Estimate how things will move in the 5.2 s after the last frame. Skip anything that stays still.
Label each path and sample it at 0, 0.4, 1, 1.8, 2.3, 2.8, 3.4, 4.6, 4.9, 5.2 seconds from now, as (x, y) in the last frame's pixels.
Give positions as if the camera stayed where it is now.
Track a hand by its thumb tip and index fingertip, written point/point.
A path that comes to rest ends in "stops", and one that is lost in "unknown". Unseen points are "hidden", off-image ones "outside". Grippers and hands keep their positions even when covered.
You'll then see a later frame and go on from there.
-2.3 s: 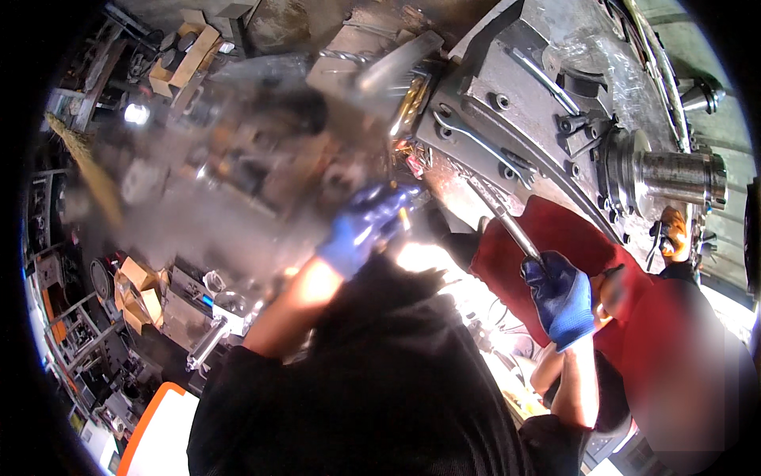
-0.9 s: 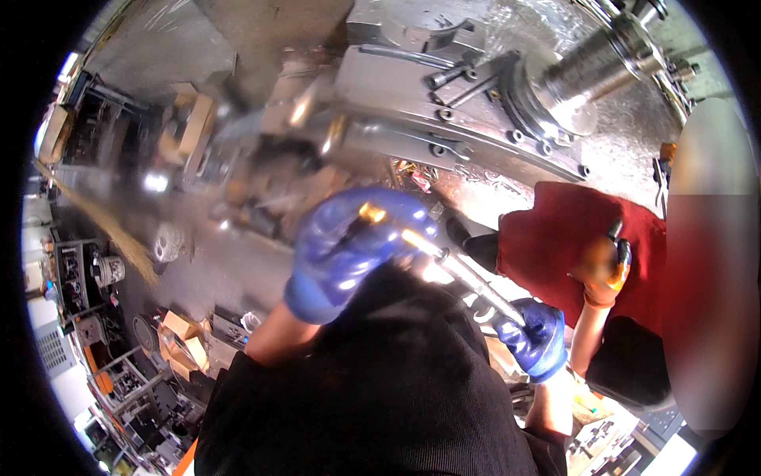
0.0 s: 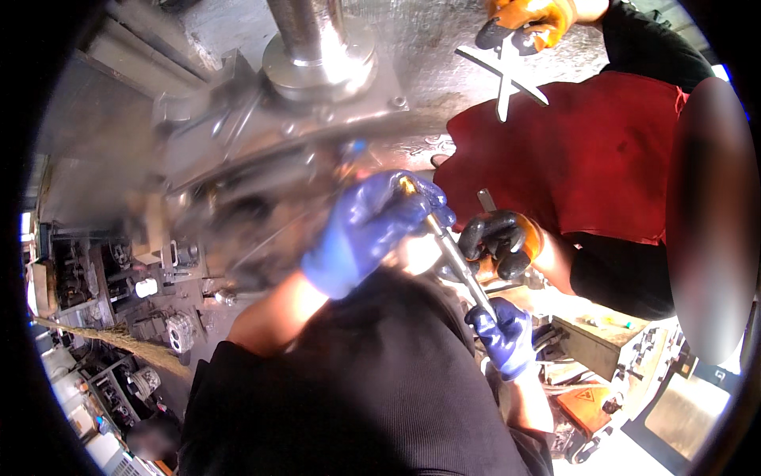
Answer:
long steel drill extension holder: (468, 278) (480, 266) (512, 249) (500, 236) (503, 232) (501, 231) (503, 230) (509, 229) stops
gold drill bit: (416, 200) (448, 184) (502, 148) (497, 144) (499, 142) (500, 145) (501, 145) (504, 145) (505, 145) (509, 158)
left hand: (421, 199)/(430, 202) (444, 176)/(457, 183) (450, 176)/(467, 174) (496, 266)/(509, 256) (504, 277)/(514, 264) (502, 278)/(513, 263) (503, 268)/(515, 260) (505, 275)/(515, 263) stops
right hand: (476, 315)/(477, 319) (490, 307)/(488, 323) (521, 302)/(489, 312) (501, 298)/(473, 304) (507, 297)/(474, 306) (503, 298)/(475, 307) (504, 297)/(474, 308) (510, 298)/(481, 304) stops

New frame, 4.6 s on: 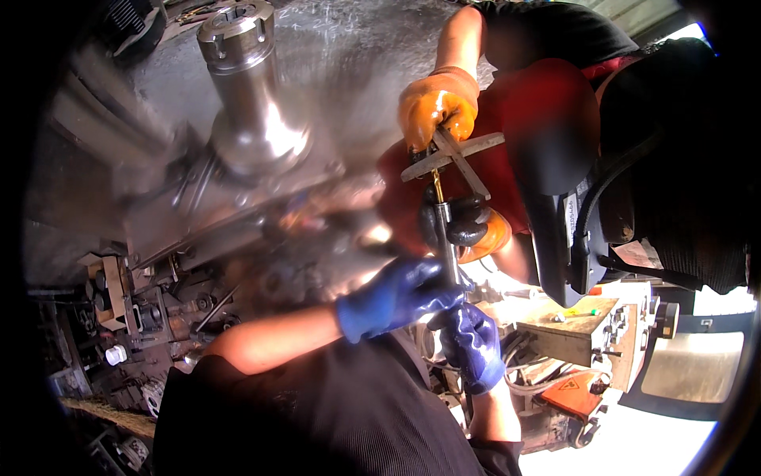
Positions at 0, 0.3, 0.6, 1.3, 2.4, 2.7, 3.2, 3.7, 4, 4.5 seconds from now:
gold drill bit: (436, 182) (437, 182) (442, 193) (439, 175) (443, 176) (443, 174) (446, 173) (446, 174) (446, 173) (453, 174)

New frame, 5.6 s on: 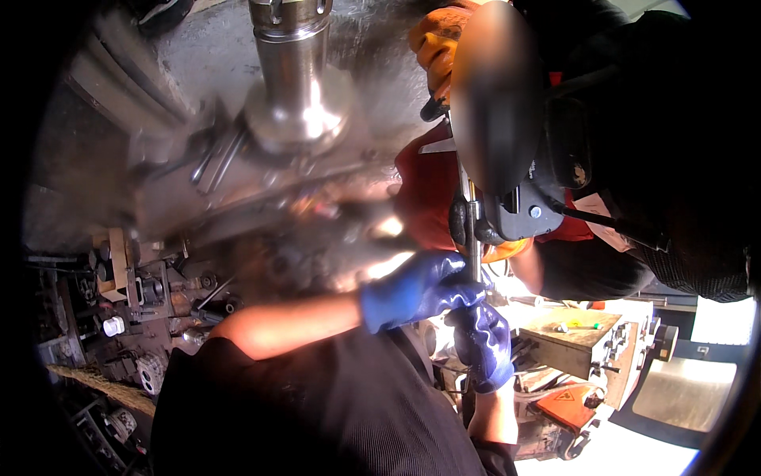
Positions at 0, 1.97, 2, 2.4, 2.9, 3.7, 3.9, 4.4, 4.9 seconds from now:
long steel drill extension holder: (476, 253) (476, 254) (476, 254) (475, 258) (450, 263) (446, 221) (447, 218) (481, 202) (471, 192)
gold drill bit: (471, 188) (464, 174) (464, 174) (446, 176) (389, 191) (443, 81) (466, 80) (555, 53) (544, 59)
left hand: (479, 293)/(484, 286) (481, 287)/(486, 280) (482, 287)/(486, 279) (474, 299)/(481, 280) (442, 301)/(439, 275) (434, 355)/(446, 339) (401, 374)/(419, 359) (383, 375)/(398, 362) (396, 334)/(401, 322)
right hand: (482, 312)/(453, 319) (475, 313)/(456, 320) (473, 314)/(456, 320) (486, 297)/(470, 309) (473, 295)/(463, 302) (453, 278)/(420, 292) (448, 259)/(412, 293) (482, 247)/(433, 282) (466, 244)/(423, 272)

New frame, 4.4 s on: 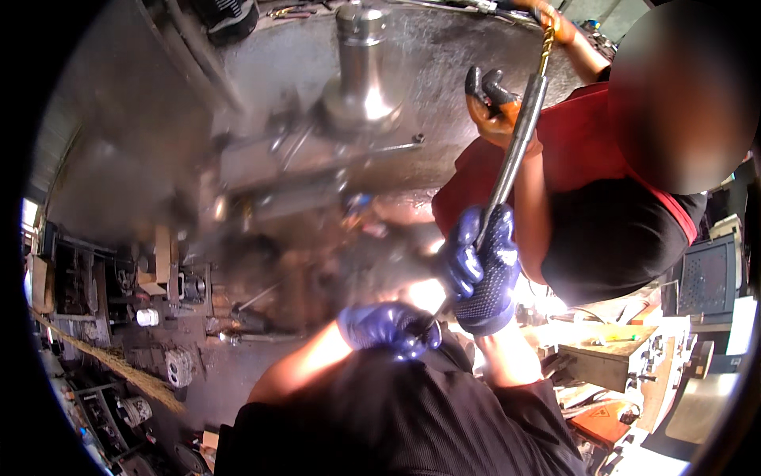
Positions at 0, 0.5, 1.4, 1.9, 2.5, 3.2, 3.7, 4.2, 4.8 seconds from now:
long steel drill extension holder: (508, 176) (501, 175) (493, 183) (495, 182) (484, 183) (496, 177) (478, 178) (475, 189) (470, 193)
gold drill bit: (547, 48) (547, 58) (541, 72) (552, 72) (531, 74) (554, 71) (544, 65) (554, 106) (555, 107)
left hand: (419, 349)/(436, 343) (435, 317)/(440, 305) (405, 334)/(423, 323) (416, 322)/(427, 307) (404, 324)/(424, 309) (410, 329)/(426, 320) (374, 327)/(395, 319) (357, 313)/(372, 303) (357, 305)/(372, 298)
right hand: (509, 208)/(468, 235) (497, 209)/(460, 234) (494, 225)/(449, 256) (499, 221)/(455, 254) (482, 225)/(445, 246) (498, 202)/(441, 197) (514, 153)/(444, 139) (503, 158)/(459, 149) (489, 168)/(450, 164)

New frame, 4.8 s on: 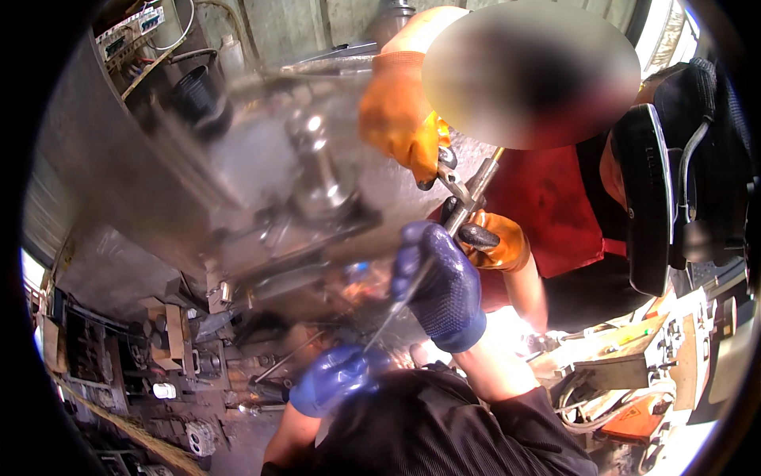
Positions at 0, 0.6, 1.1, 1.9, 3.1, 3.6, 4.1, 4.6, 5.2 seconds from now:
long steel drill extension holder: (435, 252) (437, 249) (438, 242) (452, 248) (441, 263) (454, 260) (460, 260) stops
gold drill bit: (497, 154) (500, 150) (503, 143) (510, 168) (492, 192) (508, 190) (518, 190) stops
left hand: (358, 364)/(371, 357) (359, 360)/(373, 354) (350, 362)/(365, 356) (365, 366)/(375, 352) (368, 348)/(380, 343) (380, 349)/(390, 343) (379, 339)/(394, 339) (382, 342)/(397, 338) (387, 341)/(402, 337)
right hand: (440, 230)/(407, 234) (439, 228)/(404, 232) (436, 229)/(399, 236) (456, 233)/(431, 240) (447, 239)/(427, 248) (458, 238)/(436, 246) (464, 239)/(442, 244) (472, 239)/(448, 244) (476, 239)/(448, 246)

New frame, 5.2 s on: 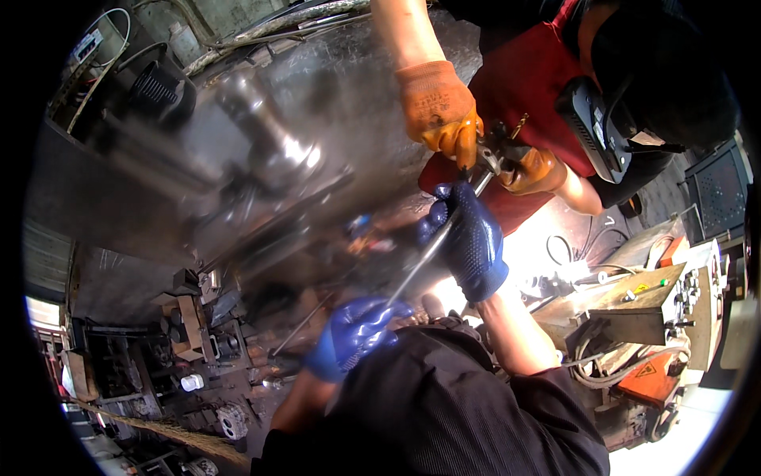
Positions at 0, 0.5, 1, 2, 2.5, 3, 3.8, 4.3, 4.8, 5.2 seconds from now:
gold drill bit: (520, 125) (517, 126) (515, 127) (513, 126) (511, 126) (502, 132) (499, 144) (501, 138) (501, 130) (504, 127)
left hand: (379, 308)/(396, 302) (380, 308)/(396, 306) (378, 306)/(396, 305) (379, 314)/(394, 305) (382, 312)/(396, 307) (377, 309)/(391, 304) (375, 311)/(390, 308) (372, 311)/(388, 309) (374, 315)/(389, 309) (377, 325)/(387, 307)
right hand: (468, 184)/(437, 194) (460, 189)/(432, 202) (448, 191)/(425, 210) (443, 192)/(423, 210) (441, 193)/(423, 211) (435, 195)/(417, 212) stops

